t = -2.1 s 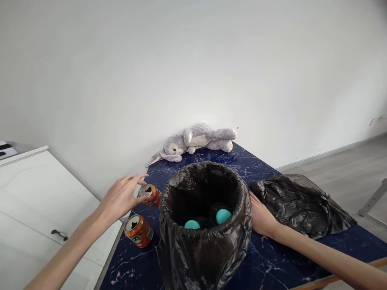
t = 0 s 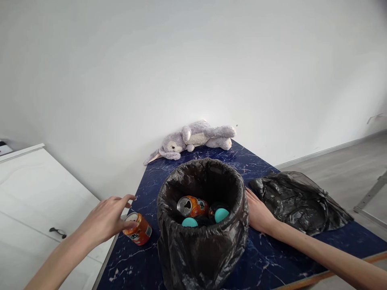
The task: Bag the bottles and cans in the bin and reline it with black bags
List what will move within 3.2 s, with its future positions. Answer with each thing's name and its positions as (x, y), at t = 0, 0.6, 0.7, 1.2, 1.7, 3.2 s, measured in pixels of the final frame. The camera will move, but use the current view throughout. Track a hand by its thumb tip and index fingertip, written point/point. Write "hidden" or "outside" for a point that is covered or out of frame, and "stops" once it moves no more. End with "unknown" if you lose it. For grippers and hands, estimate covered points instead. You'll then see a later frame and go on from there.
orange soda can: (138, 229) (138, 223) (138, 220) (132, 168) (199, 190) (201, 199)
right hand: (238, 205)/(229, 193) (238, 205)/(229, 192) (238, 205)/(229, 192) (239, 205)/(230, 193) (238, 205)/(230, 194) (240, 178)/(230, 194)

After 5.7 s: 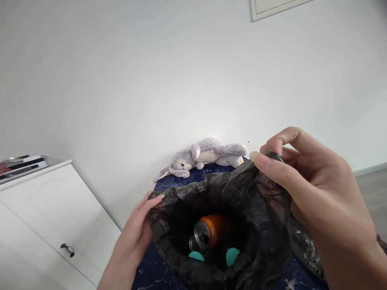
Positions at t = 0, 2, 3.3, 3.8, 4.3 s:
filled black trash bag: (219, 230) (217, 216) (223, 225) (225, 222) (212, 213)
left hand: (165, 195)/(160, 198) (140, 189)/(165, 211) (163, 206)/(174, 184) (179, 204)/(193, 187) unknown
right hand: (244, 161)/(272, 164) (236, 147)/(236, 165) (242, 153)/(238, 153) unknown

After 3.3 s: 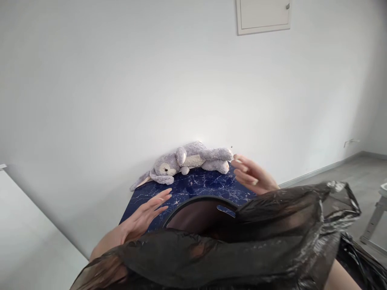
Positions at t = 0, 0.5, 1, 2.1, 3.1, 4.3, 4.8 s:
filled black trash bag: (224, 254) (228, 253) (211, 242) (212, 278) (208, 286) (188, 257) (192, 273)
left hand: (145, 237)/(161, 202) (172, 238)/(189, 208) unknown

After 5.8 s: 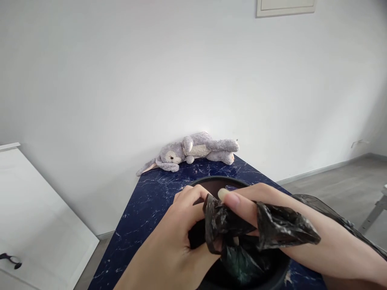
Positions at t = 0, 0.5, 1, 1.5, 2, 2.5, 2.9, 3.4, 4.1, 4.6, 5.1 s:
filled black trash bag: (241, 246) (235, 238) (235, 232) (232, 239) hidden hidden (227, 236) hidden hidden (230, 220) (234, 213)
left hand: (224, 227)/(222, 239) (202, 220)/(211, 225) (204, 222)/(210, 223) (220, 194)/(222, 190) (199, 181)/(194, 181) (187, 178)/(186, 171) (173, 185)/(175, 183) (177, 184)/(179, 181) (181, 177)/(182, 172) (185, 179)/(188, 178) (192, 190)/(194, 180)
right hand: (221, 212)/(232, 240) (251, 218)/(222, 237) (252, 204)/(232, 204) (244, 203)/(241, 218) (245, 201)/(226, 208) (238, 201)/(227, 203) (242, 200)/(242, 189) (239, 194)/(242, 188) (221, 207)/(224, 215) (234, 175)/(239, 182) (246, 166)/(253, 166)

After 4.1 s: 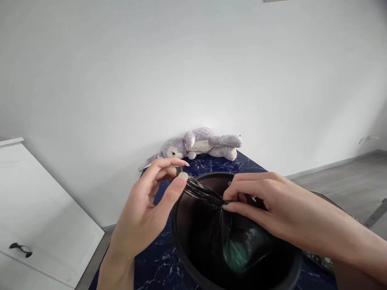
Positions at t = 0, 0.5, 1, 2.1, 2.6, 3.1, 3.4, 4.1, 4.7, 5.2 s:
filled black trash bag: (239, 242) (243, 219) (247, 210) hidden (271, 161) (259, 164) (270, 175) stops
left hand: (184, 171)/(185, 166) (187, 173)/(190, 173) (195, 185)/(196, 175) (190, 182)/(193, 175) (191, 183)/(194, 177) (181, 184)/(184, 173) (173, 184)/(176, 171) (176, 179)/(177, 169) (198, 183)/(198, 169) (215, 209)/(233, 205)
right hand: (225, 203)/(228, 211) (241, 169)/(246, 177) (256, 160)/(262, 160) unknown

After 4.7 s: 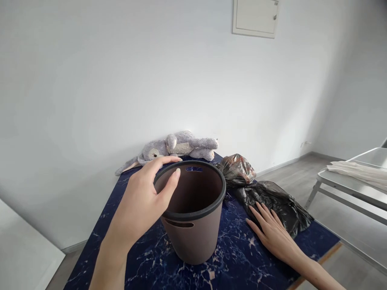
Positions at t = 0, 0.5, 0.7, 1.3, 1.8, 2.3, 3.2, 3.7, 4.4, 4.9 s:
empty black trash bag: (275, 206) (275, 206) (275, 206) (275, 206) (275, 206) (275, 206) (275, 206) (275, 210) (264, 225) (260, 229)
left hand: (179, 170)/(180, 161) (190, 179)/(202, 176) (190, 180)/(198, 178) (154, 193)/(165, 204) (148, 194)/(161, 206) (146, 194)/(159, 206) outside (248, 284)/outside (246, 277)/(252, 287) (248, 275)/(252, 287)
right hand: (248, 222)/(248, 206) (251, 220)/(248, 206) (251, 220)/(247, 206) (251, 220)/(248, 207) (251, 220)/(249, 207) (251, 221)/(249, 207) (252, 222)/(249, 208) (252, 224)/(248, 210) (254, 236)/(246, 226) (278, 234)/(273, 229)

